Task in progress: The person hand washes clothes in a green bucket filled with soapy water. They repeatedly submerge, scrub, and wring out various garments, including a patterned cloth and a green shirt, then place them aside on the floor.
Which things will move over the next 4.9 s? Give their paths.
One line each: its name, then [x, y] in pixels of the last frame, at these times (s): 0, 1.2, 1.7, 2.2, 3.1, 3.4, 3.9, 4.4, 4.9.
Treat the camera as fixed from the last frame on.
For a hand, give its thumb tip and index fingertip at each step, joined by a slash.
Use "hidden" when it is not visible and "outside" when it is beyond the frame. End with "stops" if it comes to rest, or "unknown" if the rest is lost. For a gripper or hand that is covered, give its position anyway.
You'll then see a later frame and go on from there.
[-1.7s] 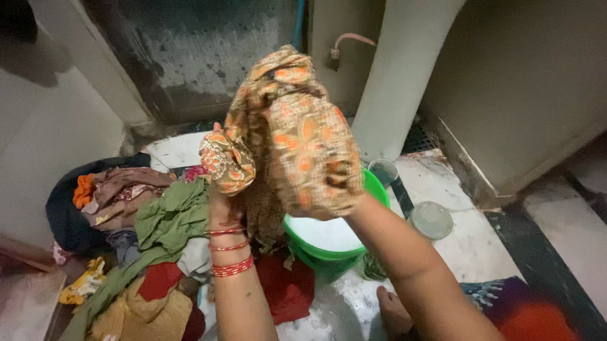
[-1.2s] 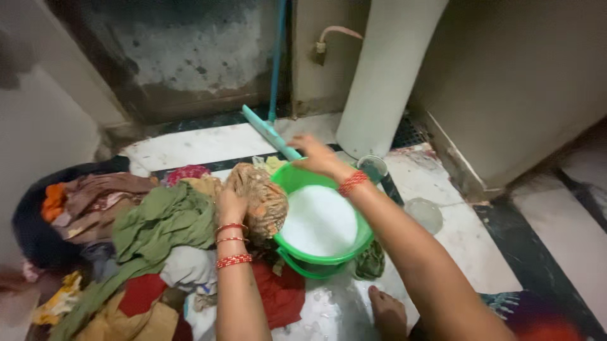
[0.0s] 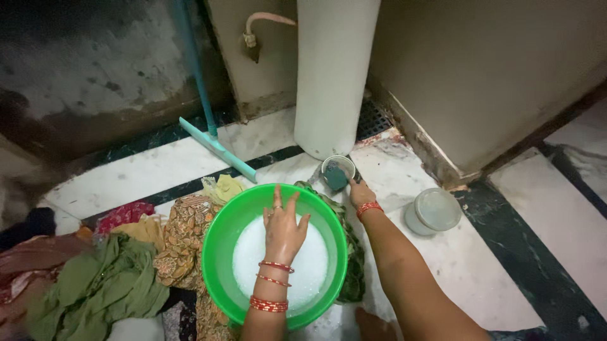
olive green shirt: [100, 289] [100, 289] [100, 289] [101, 297] [211, 230] [258, 148] [284, 254] [271, 258] [273, 242]
small bowl with green scrub pad: [338, 172] [383, 175] [396, 184] stops
left hand: [307, 217]/[295, 193] [301, 224]/[286, 199] [228, 249]/[209, 230] [161, 294]/[124, 299] [276, 280]/[260, 247] [210, 280]/[159, 244] [223, 271]/[210, 251] [215, 310]/[214, 290] [229, 250]/[234, 238]
right hand: [351, 181]/[358, 179] [365, 180]/[375, 180] [247, 232]/[254, 224] [250, 271]/[253, 260] [225, 207]/[228, 193] [283, 130]/[261, 132] [286, 238]/[284, 217] [277, 304]/[271, 281] [278, 260]/[283, 247]

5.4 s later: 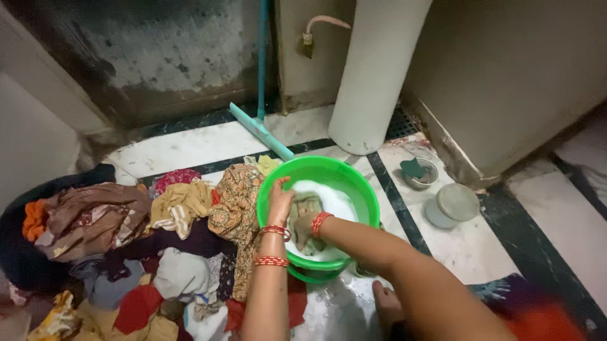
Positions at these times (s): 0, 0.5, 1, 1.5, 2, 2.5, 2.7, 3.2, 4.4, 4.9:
olive green shirt: [304, 220] [329, 208] [307, 224] [314, 227] [321, 230] [309, 207] [305, 210] [306, 218] [314, 228] [320, 227]
left hand: [292, 192]/[287, 180] [287, 190]/[284, 181] [285, 193]/[283, 188] [298, 202]/[300, 193] [292, 187]/[288, 188] [290, 185]/[286, 188] [291, 184]/[287, 188] [275, 182]/[282, 182] [287, 192]/[297, 188] [297, 190]/[302, 202]
right hand: [294, 243]/[292, 223] [307, 247]/[310, 240] [310, 201]/[307, 203] [299, 236]/[301, 234] [305, 207]/[306, 204] [313, 243]/[309, 234] [308, 243]/[308, 237] [310, 188]/[314, 188] [291, 205]/[302, 199] [316, 176]/[314, 187]

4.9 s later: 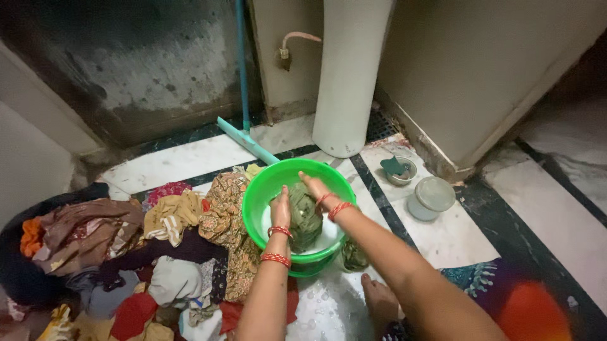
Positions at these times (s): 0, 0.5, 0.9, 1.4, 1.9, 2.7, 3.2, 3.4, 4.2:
olive green shirt: [303, 214] [304, 206] [302, 207] [298, 209] [298, 204] [301, 214] [296, 186] [292, 198] [279, 192]
left hand: [284, 187]/[289, 199] [267, 197]/[269, 195] [263, 197]/[271, 197] [261, 192]/[270, 194] [268, 193]/[278, 181] [282, 192]/[291, 192] [252, 194]/[238, 184] [249, 187]/[242, 179] [233, 176]/[218, 172]
right hand: [300, 173]/[299, 184] [291, 241]/[298, 234] [294, 240]/[296, 233] [285, 183]/[284, 177] [267, 210]/[279, 201] [286, 178]/[295, 190] [316, 159]/[318, 149] [314, 162]/[311, 164] [312, 169]/[313, 162]

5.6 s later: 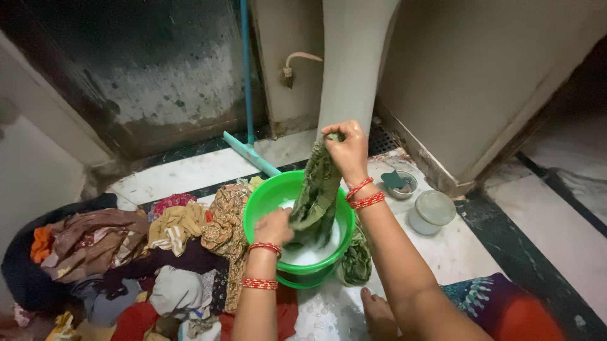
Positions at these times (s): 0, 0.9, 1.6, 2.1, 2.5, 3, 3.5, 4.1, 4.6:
olive green shirt: [317, 197] [301, 233] [299, 228] [298, 224] [289, 159] [291, 218] [292, 223] [293, 228] [282, 148]
left hand: [294, 232]/[289, 211] [279, 201]/[270, 191] [271, 204]/[270, 200] [257, 197]/[263, 196] [246, 201]/[263, 199] [244, 200]/[260, 196] [244, 194]/[260, 193] [247, 195]/[264, 194] [245, 198]/[259, 196]
right hand: [328, 141]/[326, 131] [296, 220]/[294, 206] [297, 249]/[297, 243] [292, 207]/[292, 200] [281, 111]/[274, 88] [287, 205]/[280, 200] [293, 250]/[294, 246] [289, 221]/[288, 216] [290, 107]/[275, 91]

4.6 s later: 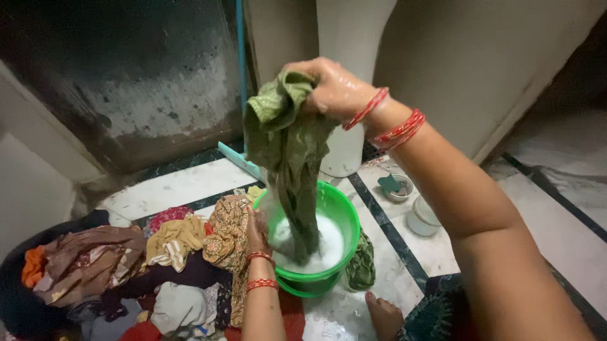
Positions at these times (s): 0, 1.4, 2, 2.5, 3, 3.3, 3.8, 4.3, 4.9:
olive green shirt: [292, 156] [289, 218] [296, 195] [301, 237] [299, 232] [298, 229] [296, 223] [312, 234] [301, 228]
left hand: [247, 209]/[261, 206] [286, 213]/[268, 199] [288, 228]/[282, 216] [294, 220]/[279, 206] [282, 221]/[271, 210] [281, 221]/[271, 209] [300, 216]/[270, 196] [314, 225]/[315, 220] [300, 226]/[295, 212]
right hand: [300, 116]/[284, 101] [296, 196]/[290, 192] [305, 174]/[306, 173] [291, 227]/[276, 200] [297, 256]/[292, 251] [304, 251]/[300, 246] [287, 196]/[276, 189] [315, 208]/[289, 199] [309, 221]/[310, 214]

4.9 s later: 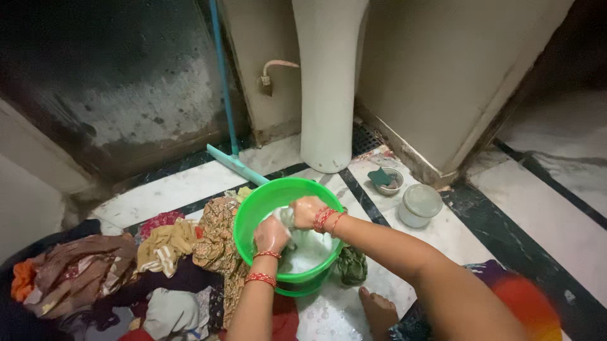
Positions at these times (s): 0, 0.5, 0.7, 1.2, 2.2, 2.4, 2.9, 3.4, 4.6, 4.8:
olive green shirt: [287, 227] [282, 238] [288, 248] [287, 239] [258, 206] [257, 206] [277, 188] [262, 203] [244, 236] [244, 235]
left hand: [286, 224]/[281, 212] [280, 220]/[273, 210] [292, 233]/[292, 228] [291, 226]/[286, 220] [275, 202]/[268, 202] [268, 201]/[272, 202] [298, 230]/[290, 204] [302, 222]/[294, 221] [265, 209]/[269, 214] [262, 207]/[268, 212]
right hand: [295, 220]/[296, 212] [287, 220]/[272, 195] [292, 219]/[273, 215] [290, 222]/[290, 215] [262, 235]/[262, 226] [266, 229]/[269, 223] [277, 210]/[274, 197] [271, 211]/[267, 197] [267, 237]/[268, 226] [269, 241]/[268, 230]

